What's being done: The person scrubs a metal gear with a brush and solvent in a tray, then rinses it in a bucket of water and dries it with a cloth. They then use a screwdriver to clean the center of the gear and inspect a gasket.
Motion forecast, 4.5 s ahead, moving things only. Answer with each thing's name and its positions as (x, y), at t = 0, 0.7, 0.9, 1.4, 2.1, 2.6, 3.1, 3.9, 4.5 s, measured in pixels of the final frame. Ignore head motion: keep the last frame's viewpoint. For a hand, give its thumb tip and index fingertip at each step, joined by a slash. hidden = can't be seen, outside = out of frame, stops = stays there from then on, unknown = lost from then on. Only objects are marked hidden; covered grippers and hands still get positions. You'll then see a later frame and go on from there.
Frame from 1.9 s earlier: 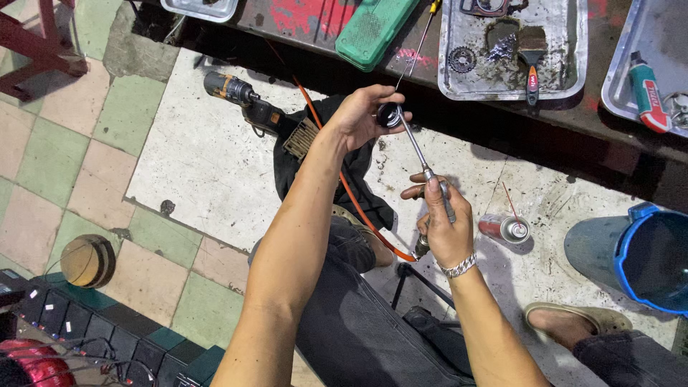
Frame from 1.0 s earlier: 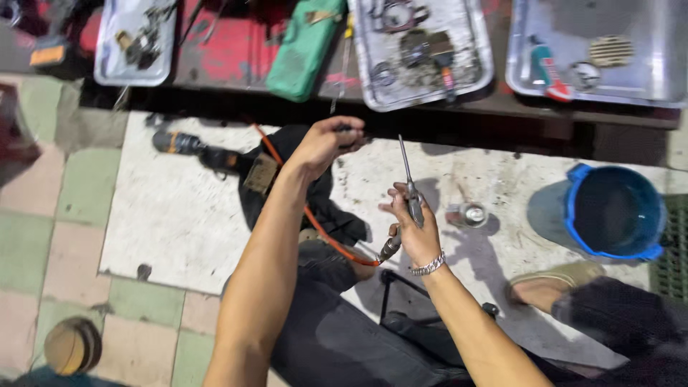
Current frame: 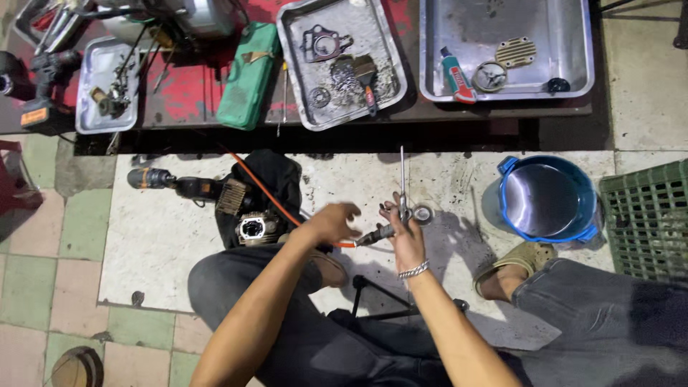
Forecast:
metal air blow gun with orange hose: (396, 224) (339, 142) (333, 129) (326, 101) (250, 94) (250, 90) (255, 81) stops
paintbrush with red and black handle: (368, 83) (368, 83) (368, 83) (368, 83) (368, 83) (368, 83) (367, 111) (361, 84) (339, 106)
round metal gear: (319, 97) (319, 97) (319, 97) (319, 97) (319, 97) (319, 97) (319, 97) (316, 116) (325, 111)
red and white aerosol can: (421, 214) (421, 214) (421, 214) (420, 184) (424, 217) (410, 212) stops
left hand: (360, 230)/(359, 209) (321, 170)/(313, 167) (315, 154)/(309, 151) (307, 133)/(297, 132) (242, 124)/(244, 124) (247, 112)/(247, 108) (299, 117)/(301, 115) (325, 145)/(321, 125) (338, 139)/(336, 117)
right hand: (394, 211)/(388, 206) (400, 264)/(423, 250) (401, 235)/(424, 197) (411, 225)/(421, 200) (427, 234)/(443, 212) (387, 152)/(397, 117) (361, 140)/(362, 124) (350, 84)/(352, 84) (337, 112)/(334, 107)

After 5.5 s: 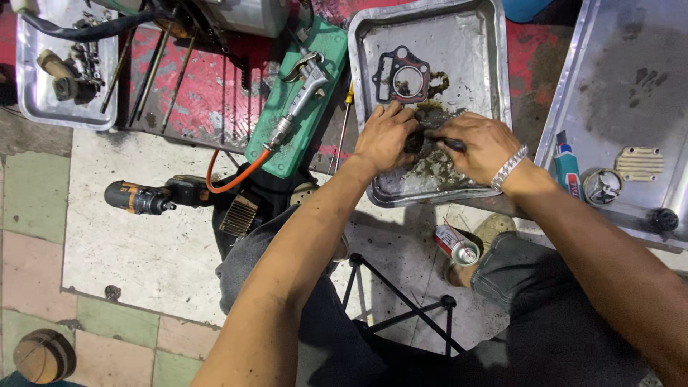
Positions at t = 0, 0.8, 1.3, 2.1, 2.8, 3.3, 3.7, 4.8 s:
paintbrush with red and black handle: (443, 141) (452, 135) (445, 138) (429, 143) (433, 132) (435, 136) (432, 134) (426, 147)
right hand: (438, 151)/(424, 139) (443, 145)/(442, 138) (444, 146)/(439, 134) (429, 150)/(426, 143) (433, 143)/(429, 134) (430, 149)/(427, 142) (430, 145)/(438, 143) (429, 162)/(417, 148)

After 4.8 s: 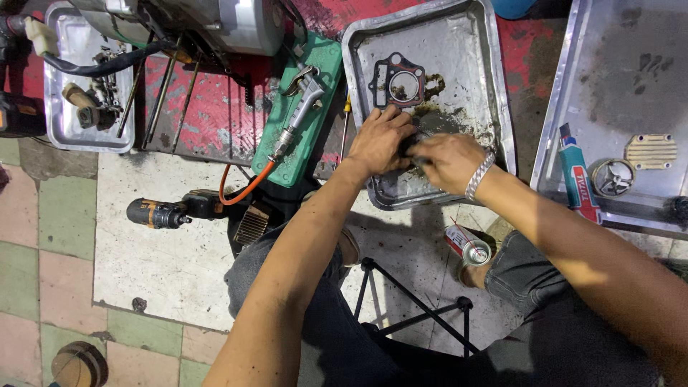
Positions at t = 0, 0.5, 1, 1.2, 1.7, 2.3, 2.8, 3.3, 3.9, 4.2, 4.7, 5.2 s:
paintbrush with red and black handle: (421, 148) (432, 140) (431, 134) (429, 136) (429, 144) (456, 137) (475, 132) (448, 133) (435, 147) (430, 143) (425, 146) (440, 129)
round metal gear: (407, 145) (407, 146) (404, 146) (405, 148) (406, 146) (409, 145) (427, 145) (412, 142) stops
left hand: (406, 166)/(411, 131) (409, 166)/(411, 131) (409, 165)/(411, 129) (407, 166)/(409, 133) (410, 165)/(413, 129) (403, 167)/(404, 136) (410, 150)/(413, 136) (408, 158)/(413, 123) (414, 163)/(418, 127) stops
right hand: (426, 163)/(413, 150) (429, 147)/(433, 139) (428, 144)/(438, 140) (423, 145)/(431, 139) (425, 155)/(414, 144) (452, 147)/(447, 134) (467, 140)/(478, 138) (444, 141)/(441, 126) (432, 150)/(430, 145) (430, 147)/(425, 142) (421, 151)/(417, 144) (432, 138)/(430, 133)

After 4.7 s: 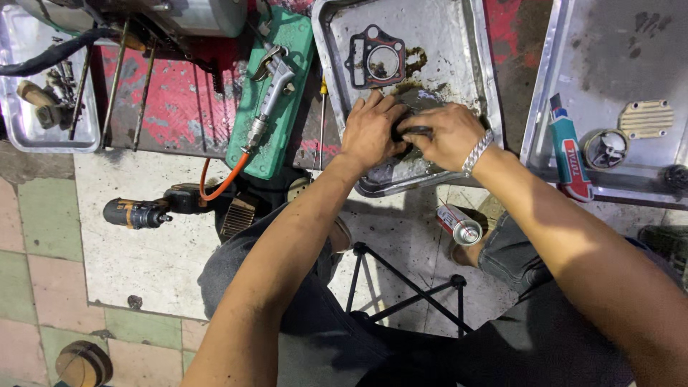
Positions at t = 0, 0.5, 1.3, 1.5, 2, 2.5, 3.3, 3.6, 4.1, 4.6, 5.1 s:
paintbrush with red and black handle: (412, 130) (427, 110) (440, 102) (429, 108) (429, 113) (461, 91) (426, 106) (424, 102) (423, 105) (424, 107) (423, 116)
round metal gear: (399, 129) (399, 128) (400, 125) (399, 125) (399, 127) (415, 128) (406, 110) stops
left hand: (403, 148)/(403, 110) (403, 148)/(400, 111) (402, 146)/(396, 108) (403, 145)/(398, 101) (393, 149)/(398, 101) (417, 148)/(404, 112) (407, 149)/(407, 128) (410, 155)/(409, 125) (413, 158)/(409, 137) stops
right hand: (408, 135)/(404, 128) (419, 121)/(417, 115) (429, 106)/(440, 105) (421, 115)/(433, 110) (420, 117)/(430, 108) (449, 93)/(468, 98) (424, 111)/(422, 101) (423, 107)/(421, 95) (423, 109)/(420, 101) (422, 111)/(421, 102) (422, 116)/(414, 106)

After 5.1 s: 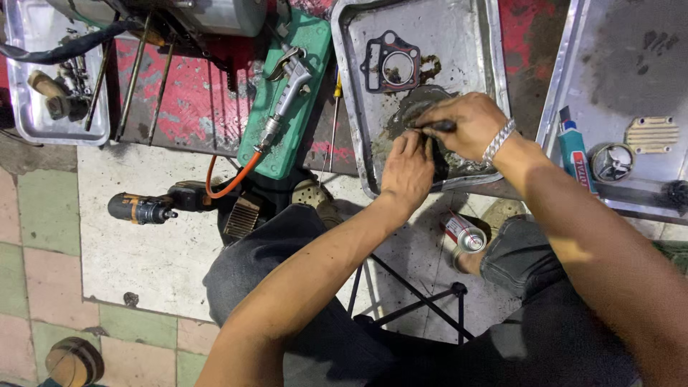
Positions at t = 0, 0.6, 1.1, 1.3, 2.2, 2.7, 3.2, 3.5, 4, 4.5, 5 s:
paintbrush with red and black handle: (432, 126) (448, 109) (459, 108) (454, 119) (478, 116) (476, 120) (438, 138) (449, 140) (455, 125) (460, 105) (467, 112)
right hand: (432, 125)/(423, 115) (444, 119)/(442, 109) (451, 116)/(464, 120) (449, 120)/(454, 119) (462, 114)/(467, 117) (462, 118)/(468, 118) (439, 136)/(433, 124) (456, 137)/(434, 127) (459, 133)/(440, 119) (451, 113)/(453, 105) (455, 116)/(459, 114)

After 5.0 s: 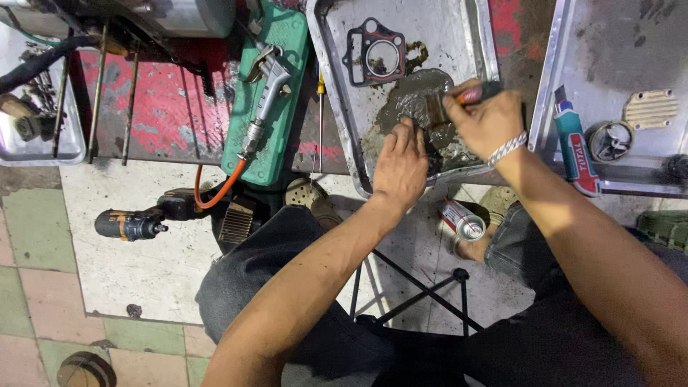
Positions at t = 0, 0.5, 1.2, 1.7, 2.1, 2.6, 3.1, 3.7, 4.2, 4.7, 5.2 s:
paintbrush with red and black handle: (460, 100) (443, 100) (446, 93) (477, 106) (477, 98) (473, 89) (459, 86) (432, 112) (421, 110) (430, 108) (433, 104)
round metal gear: (413, 109) (417, 109) (419, 106) (426, 130) (427, 124) (420, 101) (421, 98) (413, 117) (405, 110) (407, 108) (411, 108)
left hand: (417, 159)/(414, 125) (417, 159)/(412, 127) (419, 159)/(416, 126) (413, 142)/(410, 131) (413, 135)/(403, 118) (390, 128)/(386, 107) (406, 145)/(414, 106) (403, 169)/(406, 132) stops
right hand: (448, 105)/(451, 103) (432, 107)/(432, 99) (439, 103)/(434, 97) (462, 110)/(466, 102) (463, 102)/(467, 96) (458, 94)/(460, 85) (450, 91)/(449, 79) (428, 115)/(427, 107) (420, 112)/(416, 104) (427, 113)/(426, 104) (426, 111)/(427, 103)

